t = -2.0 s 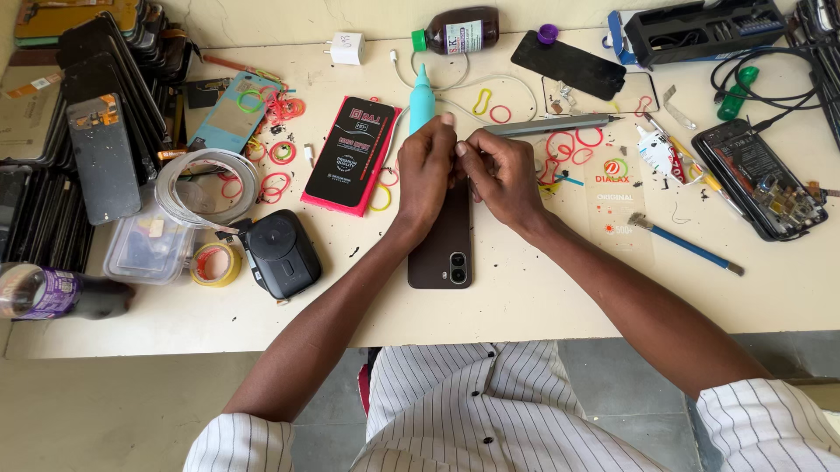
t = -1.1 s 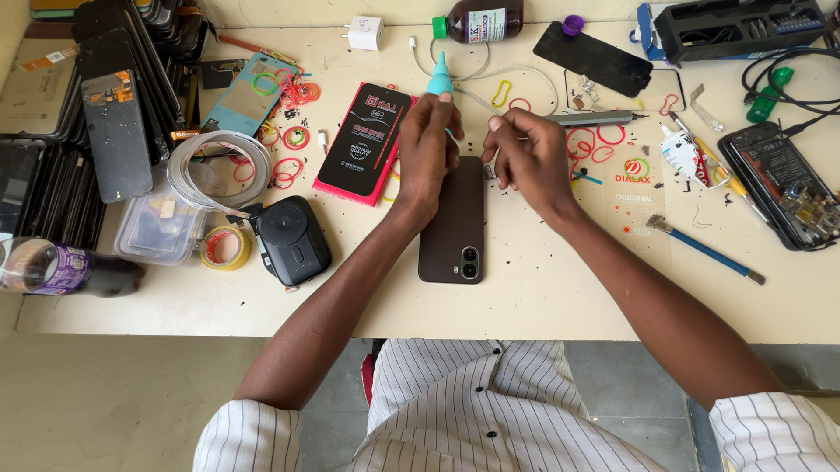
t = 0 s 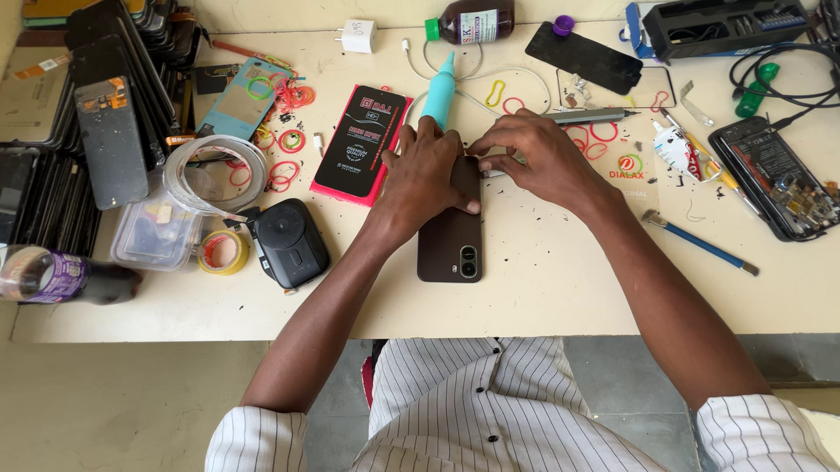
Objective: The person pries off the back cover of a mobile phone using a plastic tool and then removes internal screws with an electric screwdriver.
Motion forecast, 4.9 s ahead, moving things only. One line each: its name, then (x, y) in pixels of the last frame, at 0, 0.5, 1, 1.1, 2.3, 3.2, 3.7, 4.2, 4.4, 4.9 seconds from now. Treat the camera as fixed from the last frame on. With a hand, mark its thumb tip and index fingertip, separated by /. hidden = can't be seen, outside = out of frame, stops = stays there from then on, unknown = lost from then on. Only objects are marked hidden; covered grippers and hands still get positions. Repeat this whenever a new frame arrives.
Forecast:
dark brown smartphone: (450, 223) (450, 226) (451, 222) (450, 222) (475, 196) (474, 110) (459, 146) (453, 130) (469, 140) (487, 187)
flat pry tool with white and green label: (493, 169) (504, 167) (510, 166) (503, 165) (540, 120) (586, 118) (552, 130) (564, 151) (584, 185) (622, 144)
left hand: (474, 217)/(457, 159) (477, 215)/(457, 159) (465, 176)/(440, 134) (456, 169)/(430, 139) (476, 138)/(478, 125) (430, 96)/(483, 123) (384, 104)/(452, 106) (397, 93)/(454, 80) (454, 111)/(501, 110) (496, 133)/(530, 128)
right hand: (486, 168)/(475, 151) (487, 196)/(468, 151) (503, 153)/(508, 137) (502, 172)/(505, 167) (506, 160)/(541, 173) (524, 140)/(523, 139) (518, 157)/(511, 169) (518, 156)/(525, 148) (545, 153)/(537, 126) (558, 129)/(544, 123)

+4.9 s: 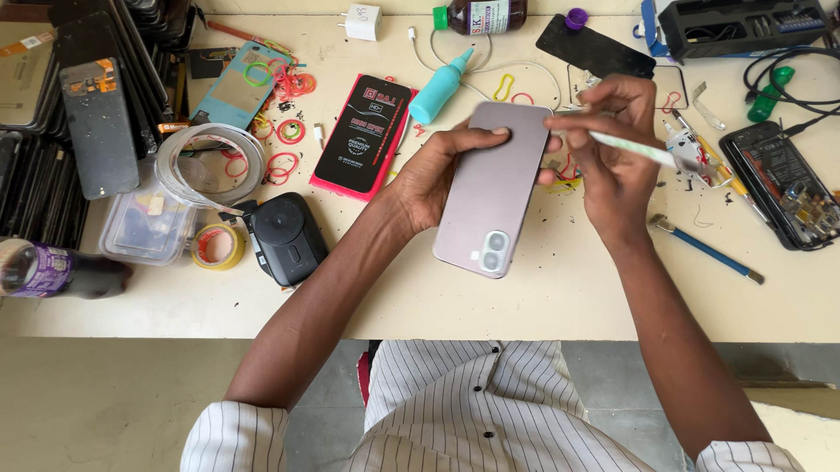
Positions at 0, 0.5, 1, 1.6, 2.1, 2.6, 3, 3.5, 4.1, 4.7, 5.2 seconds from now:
dark brown smartphone: (492, 189) (493, 208) (492, 208) (496, 209) (488, 200) (486, 203) (490, 209) (488, 208) stops
flat pry tool with white and green label: (635, 148) (616, 118) (610, 130) (598, 131) (580, 142) (544, 129) (538, 140) (530, 154) (531, 139) (530, 108) (525, 113)
turquoise squeeze bottle: (438, 89) (438, 89) (438, 89) (438, 89) (438, 89) (438, 89) (438, 89) (439, 92) (566, 114) (573, 94) (556, 95)
left hand: (503, 131)/(538, 126) (513, 144)/(532, 130) (526, 161)/(536, 137) (526, 156)/(532, 131) (501, 137)/(513, 128) (480, 131)/(500, 130) (490, 141)/(501, 148) (490, 141)/(497, 149) (480, 135)/(502, 143) (465, 137)/(488, 137) (466, 137)/(492, 143)
right hand: (568, 130)/(554, 122) (564, 130)/(560, 114) (546, 141)/(553, 124) (539, 151)/(545, 133) (525, 171)/(533, 151) (563, 125)/(571, 107) (487, 117)/(470, 96) (455, 100)/(438, 77) (572, 96)/(572, 59) (583, 96)/(608, 55) (557, 111)/(604, 47)

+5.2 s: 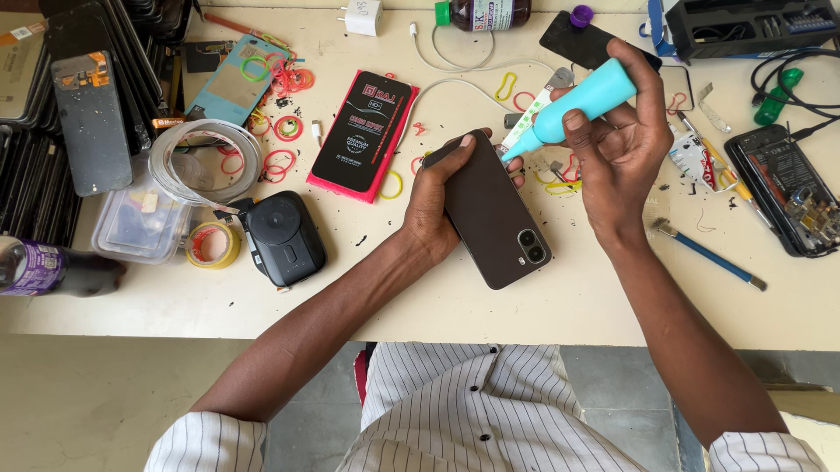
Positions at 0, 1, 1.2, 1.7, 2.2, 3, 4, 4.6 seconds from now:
dark brown smartphone: (487, 208) (482, 207) (481, 206) (481, 205) (477, 203) (464, 198) (471, 198) (486, 213)
flat pry tool with white and green label: (532, 115) (527, 108) (523, 113) (525, 110) (528, 110) (505, 107) (516, 96) (564, 133)
turquoise squeeze bottle: (575, 106) (564, 105) (565, 102) (566, 107) (577, 100) (576, 107) (540, 126) (540, 126)
left hand: (470, 139)/(497, 144) (463, 136)/(487, 131) (463, 136)/(485, 135) (462, 134)/(486, 133) (462, 135)/(484, 131) (444, 129)/(463, 121) (442, 126)/(468, 113) (480, 145)/(502, 137)
right hand: (566, 115)/(616, 48) (550, 105)/(596, 38) (552, 103)/(594, 42) (550, 111)/(599, 51) (604, 85)/(599, 67) (535, 133)/(551, 99) (586, 127)/(597, 142) (525, 156)/(525, 144)

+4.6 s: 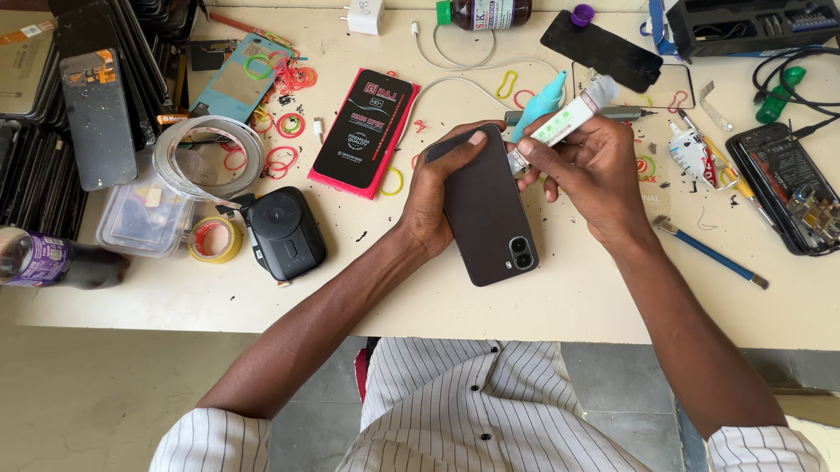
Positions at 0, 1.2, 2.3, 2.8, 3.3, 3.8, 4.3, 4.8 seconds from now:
dark brown smartphone: (484, 205) (466, 188) (460, 188) (467, 163) (464, 157) (445, 155) stops
flat pry tool with white and green label: (562, 123) (553, 145) (546, 156) (557, 128) (549, 115) (518, 107) stops
left hand: (479, 136)/(500, 128) (450, 122)/(467, 98) (440, 119)/(455, 98) (453, 127)/(462, 115) (485, 166)/(490, 123) (466, 155)/(467, 116) (463, 158)/(456, 111) (375, 131)/(454, 111)
right hand: (523, 147)/(523, 135) (514, 187)/(516, 166) (515, 204)/(515, 180) (521, 176)/(518, 138) (522, 166)/(520, 137) (564, 128)/(660, 65) (536, 131)/(552, 97) (534, 136)/(560, 92)

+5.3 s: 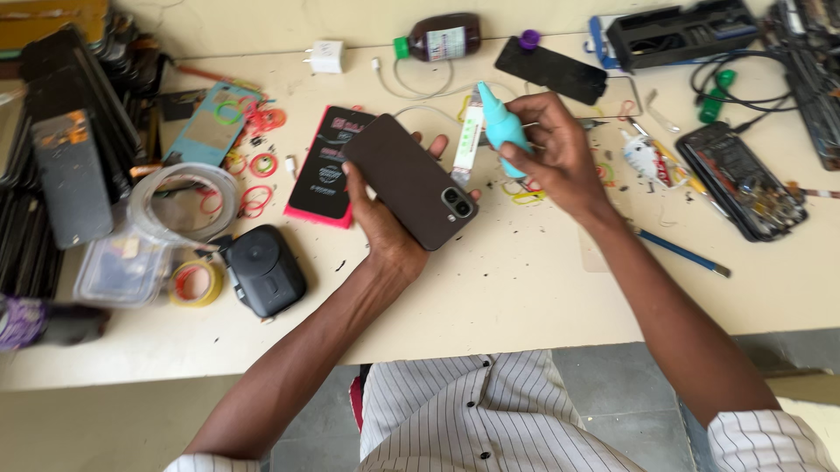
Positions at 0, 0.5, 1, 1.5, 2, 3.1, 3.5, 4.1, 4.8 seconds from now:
dark brown smartphone: (409, 182) (407, 181) (407, 181) (403, 180) (402, 178) (395, 170) (389, 169) (400, 172) (391, 174)
flat pry tool with white and green label: (470, 135) (467, 135) (469, 134) (463, 132) (465, 118) (457, 122) (452, 117) (454, 123) (447, 125)
turquoise squeeze bottle: (504, 131) (516, 150) (513, 158) (503, 148) (478, 147) (511, 115) (489, 126) (473, 144) (466, 146)
left hand: (340, 162)/(415, 136) (336, 162)/(411, 138) (339, 161)/(413, 135) (335, 162)/(408, 136) (335, 162)/(406, 133) (330, 155)/(402, 123) (320, 157)/(390, 120) (335, 156)/(408, 122) (323, 157)/(399, 123)
right hand: (499, 149)/(510, 112) (515, 163)/(515, 132) (523, 163)/(508, 145) (509, 160)/(496, 134) (479, 158)/(468, 131) (517, 130)/(515, 91) (469, 164)/(474, 133) (452, 181)/(457, 145) (449, 184)/(453, 154)

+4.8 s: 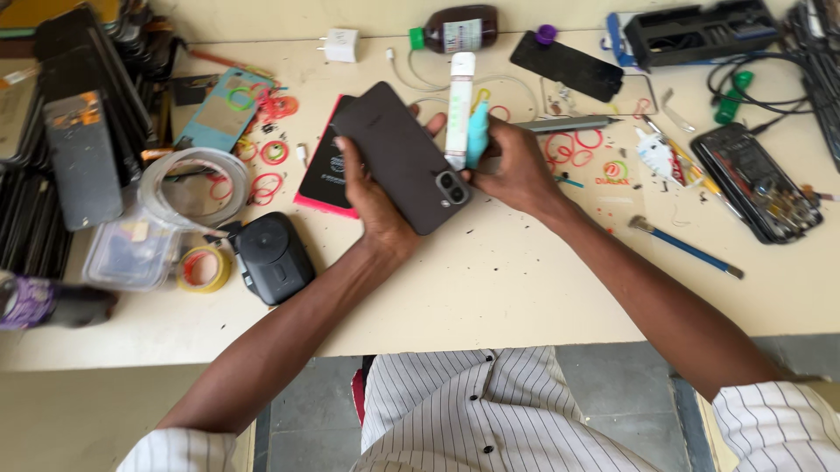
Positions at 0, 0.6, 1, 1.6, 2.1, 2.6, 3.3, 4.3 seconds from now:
dark brown smartphone: (402, 159) (405, 156) (399, 156) (403, 158) (402, 158) (412, 161) (411, 167) (410, 174)
flat pry tool with white and green label: (459, 110) (460, 110) (452, 107) (456, 112) (456, 111) (480, 121) (500, 148) (496, 158)
left hand: (335, 138)/(412, 107) (340, 134)/(416, 107) (332, 134)/(409, 106) (337, 136)/(415, 110) (337, 135)/(413, 108) (349, 137)/(431, 112) (351, 137)/(436, 124) (393, 135)/(434, 132)
right hand: (459, 172)/(464, 142) (459, 174)/(458, 140) (467, 214)/(489, 84) (469, 170)/(472, 134) (476, 159)/(482, 108) (465, 159)/(474, 147) (470, 190)/(470, 177) (467, 203)/(469, 186)

